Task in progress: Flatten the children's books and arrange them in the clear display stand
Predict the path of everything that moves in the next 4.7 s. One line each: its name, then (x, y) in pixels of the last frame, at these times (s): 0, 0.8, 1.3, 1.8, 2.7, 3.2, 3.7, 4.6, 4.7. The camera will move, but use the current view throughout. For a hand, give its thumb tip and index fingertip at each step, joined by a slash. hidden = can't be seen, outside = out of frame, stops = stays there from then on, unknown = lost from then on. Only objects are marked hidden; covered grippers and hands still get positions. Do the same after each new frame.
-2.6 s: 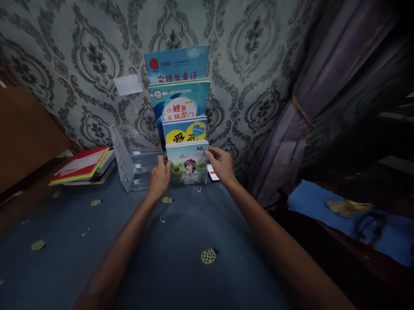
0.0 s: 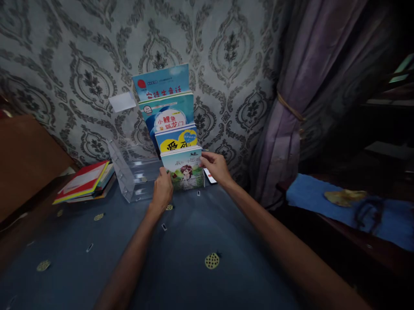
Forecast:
left hand: (168, 174)/(169, 174) (167, 172)/(165, 171) (178, 173)/(178, 162) (184, 193)/(191, 188) (162, 210)/(167, 210) (159, 209)/(165, 205) (157, 185)/(156, 170) (161, 165)/(163, 155) (161, 165)/(163, 156)
right hand: (200, 158)/(195, 154) (202, 162)/(198, 154) (208, 179)/(202, 174) (207, 193)/(201, 188) (204, 196)/(200, 194) (204, 196)/(200, 194) (205, 175)/(206, 164) (197, 160)/(198, 145) (197, 160)/(198, 145)

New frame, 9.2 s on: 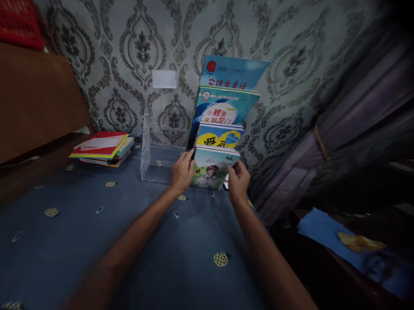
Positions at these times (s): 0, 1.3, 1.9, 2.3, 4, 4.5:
left hand: (193, 160)/(196, 148) (193, 161)/(197, 148) (191, 159)/(196, 148) (183, 154)/(194, 145) (188, 173)/(191, 170) (189, 168)/(194, 160)
right hand: (227, 166)/(227, 155) (226, 167)/(226, 156) (226, 168)/(226, 157) (225, 171)/(226, 159) (225, 174)/(226, 163) (227, 168)/(226, 160)

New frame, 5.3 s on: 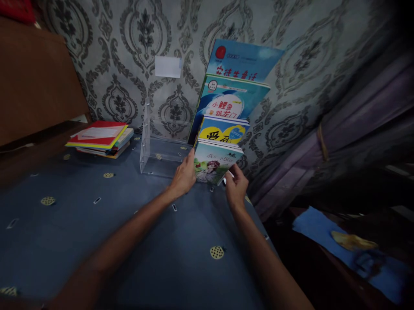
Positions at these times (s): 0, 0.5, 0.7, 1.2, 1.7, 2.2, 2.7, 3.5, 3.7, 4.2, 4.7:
left hand: (191, 170)/(194, 148) (192, 172)/(193, 150) (192, 173)/(194, 150) (188, 172)/(192, 157) (184, 166)/(189, 157) (182, 176)/(187, 168) (176, 182)/(180, 175) (212, 149)/(216, 138) (212, 150)/(216, 141) (209, 151)/(216, 143) (208, 154)/(216, 146)
right hand: (226, 172)/(225, 161) (226, 173)/(224, 160) (226, 172)/(225, 161) (226, 173)/(227, 163) (226, 181)/(220, 180) (206, 193)/(200, 194) (206, 192)/(199, 192) (253, 163)/(247, 154) (251, 158)/(246, 149) (249, 154)/(241, 152) (238, 152)/(239, 146)

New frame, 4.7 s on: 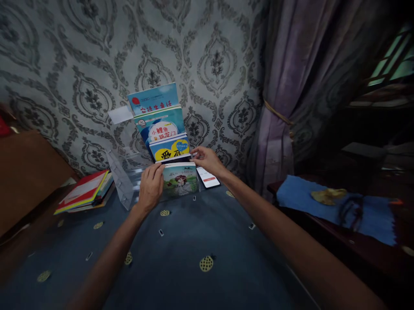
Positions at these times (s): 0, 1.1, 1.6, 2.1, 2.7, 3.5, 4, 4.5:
light green book with girl on cover: (178, 180) (178, 180) (177, 180) (177, 180) (177, 178) (178, 190) hidden hidden
dark blue book with gold title: (177, 159) (176, 161) (176, 162) (176, 160) (205, 125) (177, 171) (178, 181) (178, 177)
left hand: (162, 174)/(166, 165) (163, 173)/(166, 167) (163, 173)/(166, 167) (161, 173)/(165, 167) (164, 170)/(163, 163) (156, 179)/(155, 165) (164, 184)/(162, 178) (165, 183)/(162, 178)
right hand: (190, 161)/(190, 155) (184, 162)/(188, 164) (184, 164)/(188, 166) (185, 157)/(191, 163) (237, 115)/(234, 130) (192, 155)/(193, 158) (189, 164)/(190, 167) (190, 166)/(190, 163)

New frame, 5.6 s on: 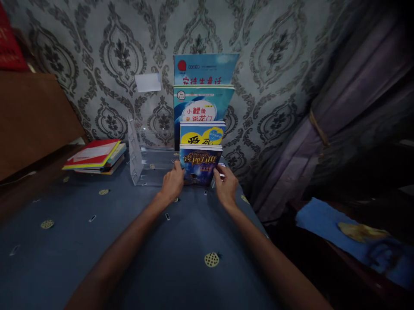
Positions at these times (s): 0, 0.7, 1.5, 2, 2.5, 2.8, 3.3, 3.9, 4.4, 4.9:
left hand: (183, 170)/(180, 167) (183, 169)/(180, 160) (183, 169)/(180, 157) (181, 170)/(179, 158) (169, 176)/(169, 162) (148, 188)/(156, 179) (112, 170)/(117, 165) (106, 159)/(98, 154) (103, 164)/(99, 156) (93, 158)/(94, 162)
right hand: (214, 169)/(213, 165) (215, 168)/(215, 157) (214, 167)/(212, 159) (213, 168)/(215, 159) (211, 171)/(216, 162) (192, 191)/(197, 197) (136, 223)/(145, 231) (137, 224)/(146, 231) (137, 226)/(145, 233) (136, 227)/(142, 233)

